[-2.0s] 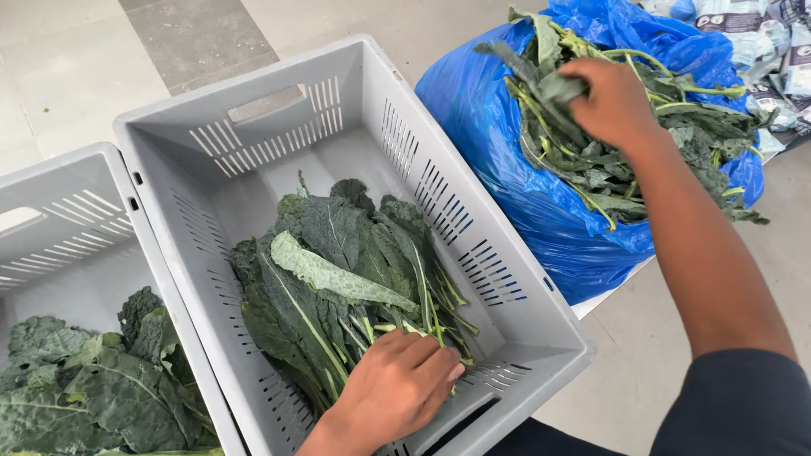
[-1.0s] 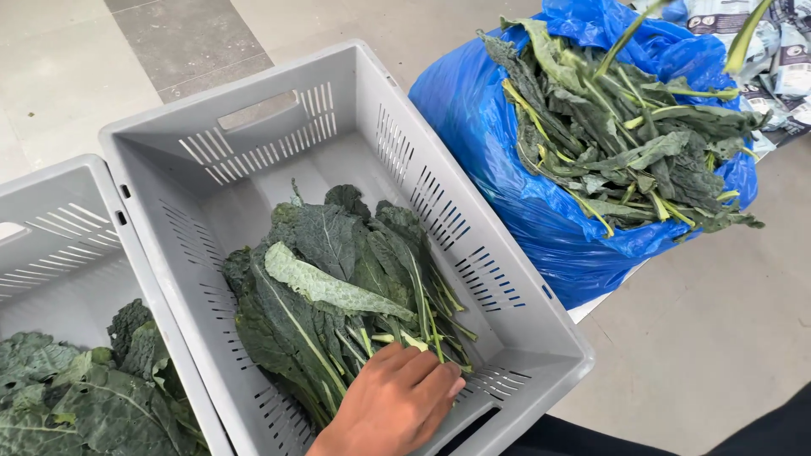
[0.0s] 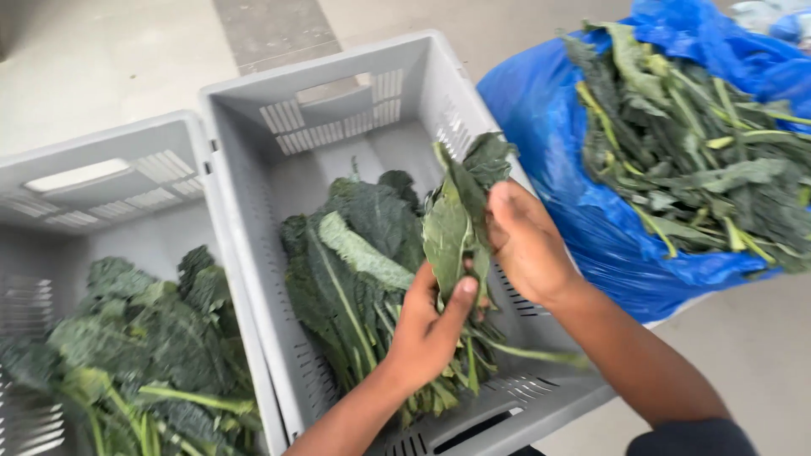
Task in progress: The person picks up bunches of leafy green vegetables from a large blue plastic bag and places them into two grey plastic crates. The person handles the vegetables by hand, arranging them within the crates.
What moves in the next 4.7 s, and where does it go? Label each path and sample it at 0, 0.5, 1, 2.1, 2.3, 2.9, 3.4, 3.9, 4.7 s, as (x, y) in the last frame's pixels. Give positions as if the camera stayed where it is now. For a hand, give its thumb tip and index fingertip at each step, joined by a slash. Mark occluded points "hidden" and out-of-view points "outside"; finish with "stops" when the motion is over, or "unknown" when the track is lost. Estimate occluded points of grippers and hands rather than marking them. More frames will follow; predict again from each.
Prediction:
small bunch of pale curled kale leaves: (459, 222) (441, 233) (361, 203) (367, 201) (357, 249) (341, 274) (346, 270) (353, 252) (31, 327)
left hand: (476, 286)/(476, 266) (448, 257)/(429, 256) (381, 212)/(407, 215) (401, 223)/(413, 235) (409, 275)/(408, 282) (394, 297)/(384, 273) (373, 285)/(381, 296) (342, 275)/(348, 264) outside/(26, 292)
right hand: (493, 186)/(469, 179) (484, 221)/(484, 199) (442, 235)/(419, 226) (424, 202)/(426, 192) (415, 251)/(401, 233) (404, 292)/(404, 292) (409, 280)/(411, 272) (402, 284)/(398, 281) (420, 271)/(418, 259)

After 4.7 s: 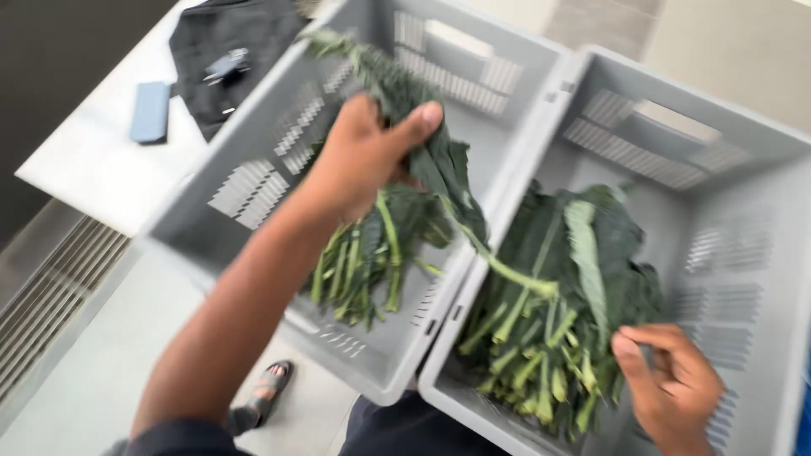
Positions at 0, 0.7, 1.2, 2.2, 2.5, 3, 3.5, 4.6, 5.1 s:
bunch of blue-green kale leaves: hidden hidden hidden hidden outside (580, 268) (600, 278) (545, 255) (621, 277)
left hand: (433, 108)/(435, 116) (500, 249)/(495, 201) outside outside outside (593, 288)/(593, 282) (604, 305)/(600, 298) (556, 256)/(562, 263) (610, 312)/(618, 289)
right hand: (619, 345)/(628, 335) (696, 393)/(710, 388) outside unknown

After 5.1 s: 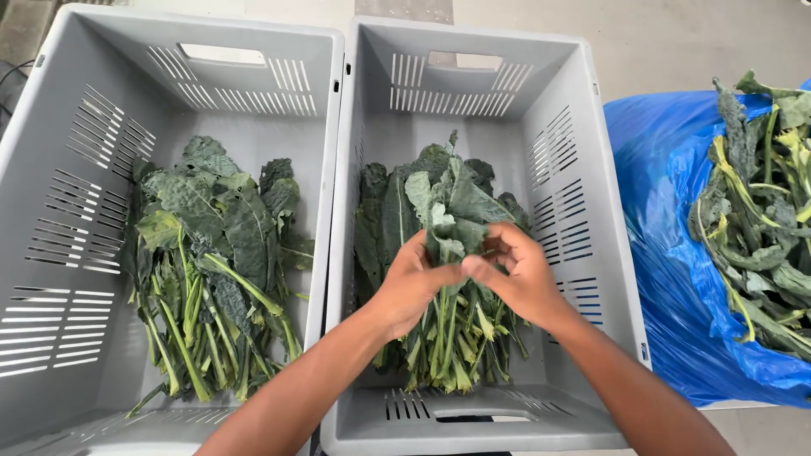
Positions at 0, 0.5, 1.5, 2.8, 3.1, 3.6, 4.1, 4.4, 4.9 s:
bunch of blue-green kale leaves: (456, 228) (451, 234) (476, 249) (464, 228) (484, 229) (506, 200) stops
large long kale leaf with holes: hidden hidden hidden hidden hidden hidden (727, 214) (738, 157) (774, 208)
left hand: (459, 265)/(459, 240) (457, 247)/(444, 239) (474, 268)/(471, 253) (459, 250)/(462, 248) (458, 255)/(463, 250) (448, 263)/(438, 248) (462, 273)/(454, 271) stops
right hand: (472, 263)/(471, 234) (482, 253)/(492, 240) (497, 244)/(492, 223) (487, 235)/(479, 223) (508, 230)/(514, 214) (617, 187)/(636, 175) (692, 240)/(742, 202) (745, 219)/(772, 204) (744, 193)/(759, 193)

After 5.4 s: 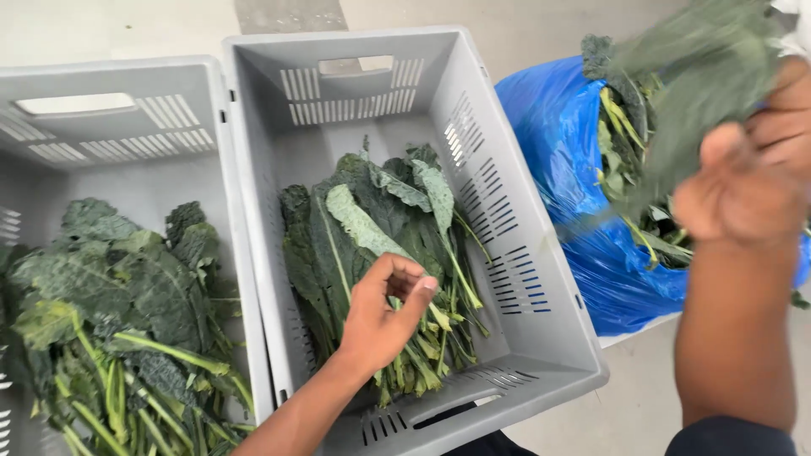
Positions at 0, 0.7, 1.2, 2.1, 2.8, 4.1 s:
large long kale leaf with holes: (697, 95) (375, 247) (391, 221) (378, 217) (381, 221) (136, 242)
left hand: (429, 281)/(419, 276) (365, 232)/(360, 228) (381, 243)/(374, 233) (368, 239)/(321, 185) (376, 238)/(356, 205) (25, 164)/(8, 150)
right hand: (720, 126)/(730, 86) (414, 259)/(410, 262) (424, 236)/(430, 225) (413, 265)/(400, 227) (422, 279)/(414, 279) (348, 427)/(319, 376)

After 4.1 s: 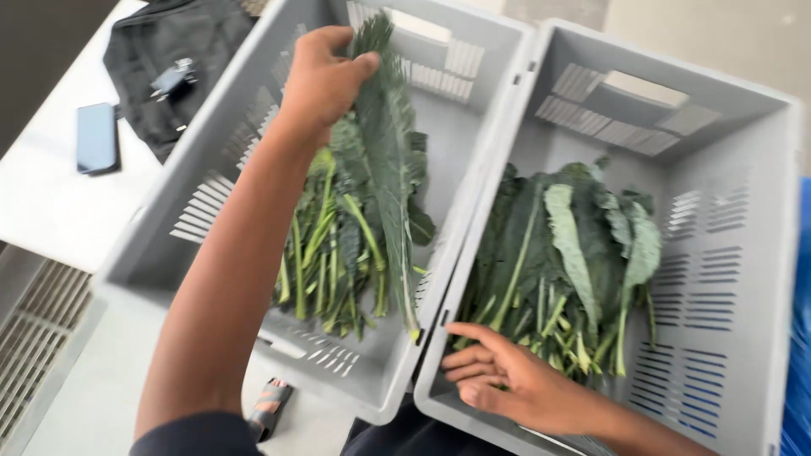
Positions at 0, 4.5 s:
large long kale leaf with holes: (387, 146) (339, 178)
left hand: (368, 55)/(361, 40) (500, 420)/(504, 368)
right hand: (471, 384)/(452, 328) outside

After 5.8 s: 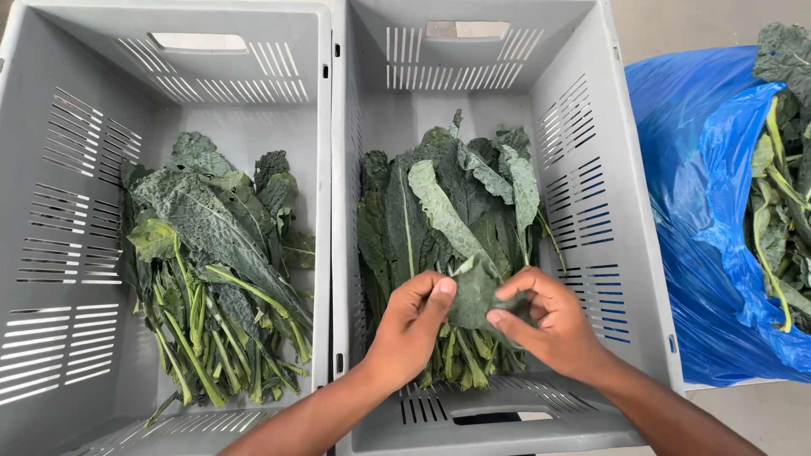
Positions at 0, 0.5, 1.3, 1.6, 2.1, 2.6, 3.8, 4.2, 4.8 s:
small kale leaf with thin curved stem: (476, 294) (478, 307) (434, 255) (408, 216) (401, 234) stops
broad oval kale leaf: hidden hidden hidden hidden hidden outside outside (653, 321) (511, 228)
left hand: (445, 283)/(451, 304) (456, 311)/(470, 292) (427, 260)/(394, 202) (401, 220)/(361, 158) (423, 274)/(424, 231) (463, 339)/(471, 310) (519, 319)/(517, 281) (587, 344)/(581, 278) (504, 263)/(500, 249)
right hand: (497, 323)/(498, 301) (490, 338)/(491, 311) (480, 321)/(478, 285) (496, 299)/(494, 291) (740, 264)/(749, 246) outside outside (700, 345)/(660, 293) (525, 239)/(516, 215)

